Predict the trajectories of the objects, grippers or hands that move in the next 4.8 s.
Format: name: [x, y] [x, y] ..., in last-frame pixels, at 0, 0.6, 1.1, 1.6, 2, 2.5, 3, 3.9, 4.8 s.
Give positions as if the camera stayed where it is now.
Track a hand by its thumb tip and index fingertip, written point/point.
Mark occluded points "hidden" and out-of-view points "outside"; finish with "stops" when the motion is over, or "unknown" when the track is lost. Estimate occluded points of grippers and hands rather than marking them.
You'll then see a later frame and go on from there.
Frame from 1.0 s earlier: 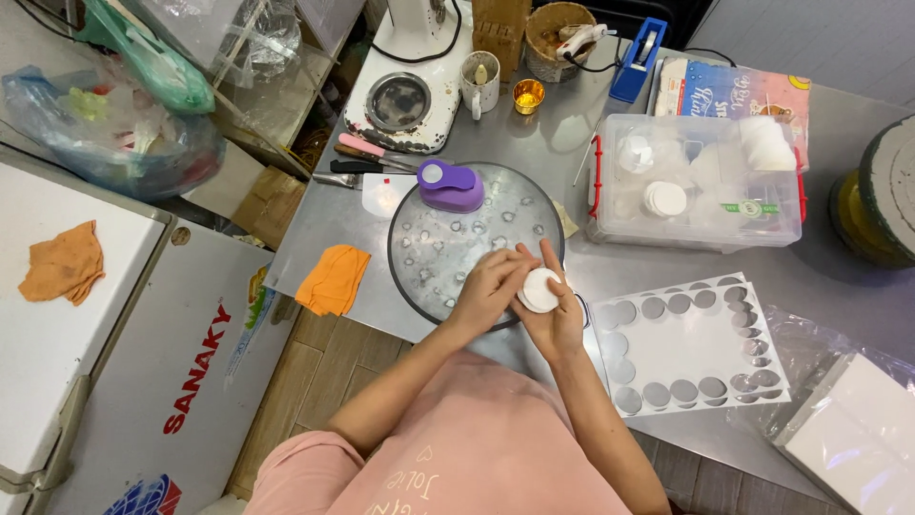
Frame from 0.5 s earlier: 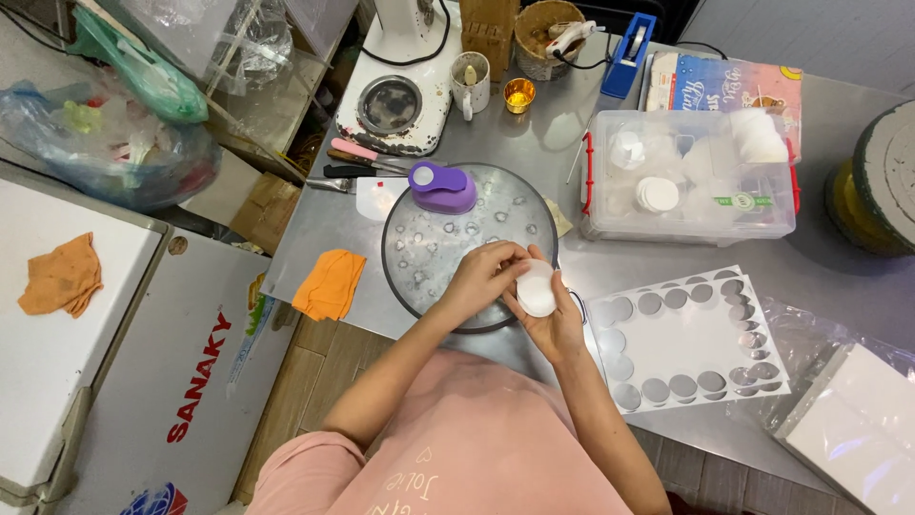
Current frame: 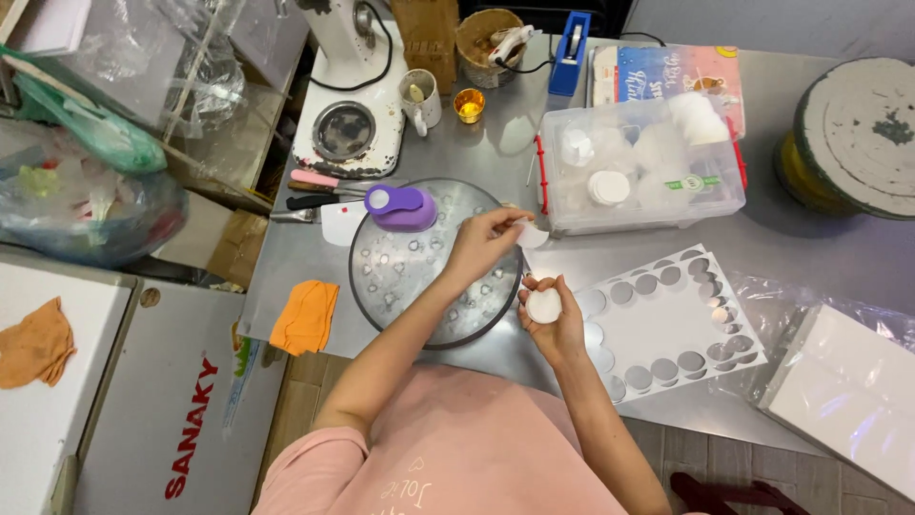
stack of white paper circles: [543, 305] [575, 337] [597, 289] [566, 274] [562, 273] [579, 250] [724, 140] [717, 135] [691, 133]
white paper circle: [532, 236] [612, 198] stops
left hand: [519, 232]/[529, 213] [606, 196]/[610, 186] [585, 327]/[602, 294] [562, 280]/[564, 261] [566, 291]/[583, 255] [572, 253]/[584, 226] [537, 256]/[541, 233] [532, 260]/[535, 241] [530, 265]/[534, 245]
right hand: [562, 278]/[543, 290] [600, 317]/[579, 314] [643, 282]/[606, 250] [597, 276]/[577, 248] [614, 277]/[576, 249] [584, 255]/[587, 232] [737, 135]/[740, 125] [731, 126]/[732, 120] [702, 165]/[722, 135]

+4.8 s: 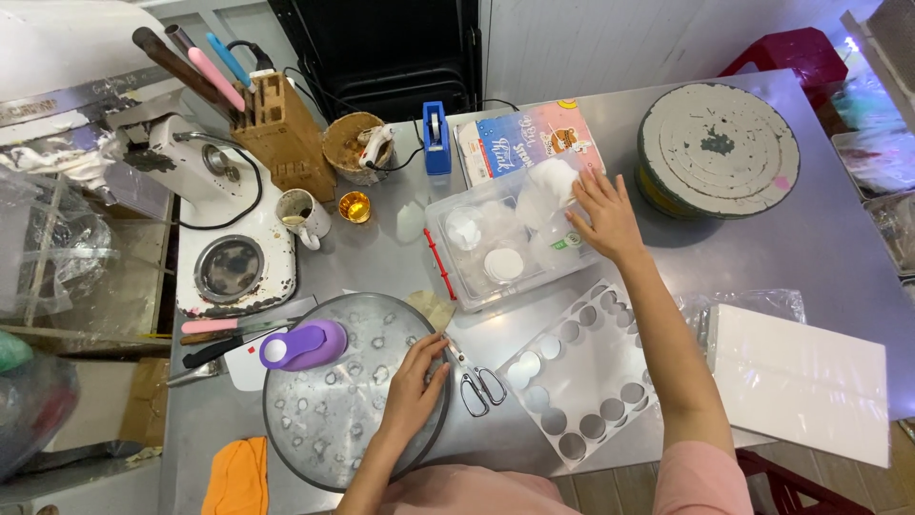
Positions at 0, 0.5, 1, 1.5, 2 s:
white sheets with punched round holes: [583, 375] [583, 375] [593, 420] [584, 426] [549, 465]
left hand: [447, 366]/[446, 342] [532, 416]/[539, 394] [545, 477]/[565, 449] [511, 415]/[501, 384] [507, 412]/[518, 393]
right hand: [570, 212]/[577, 182] [653, 424]/[673, 412] [593, 453]/[602, 454] [570, 439]/[579, 445] [580, 465]/[584, 441]

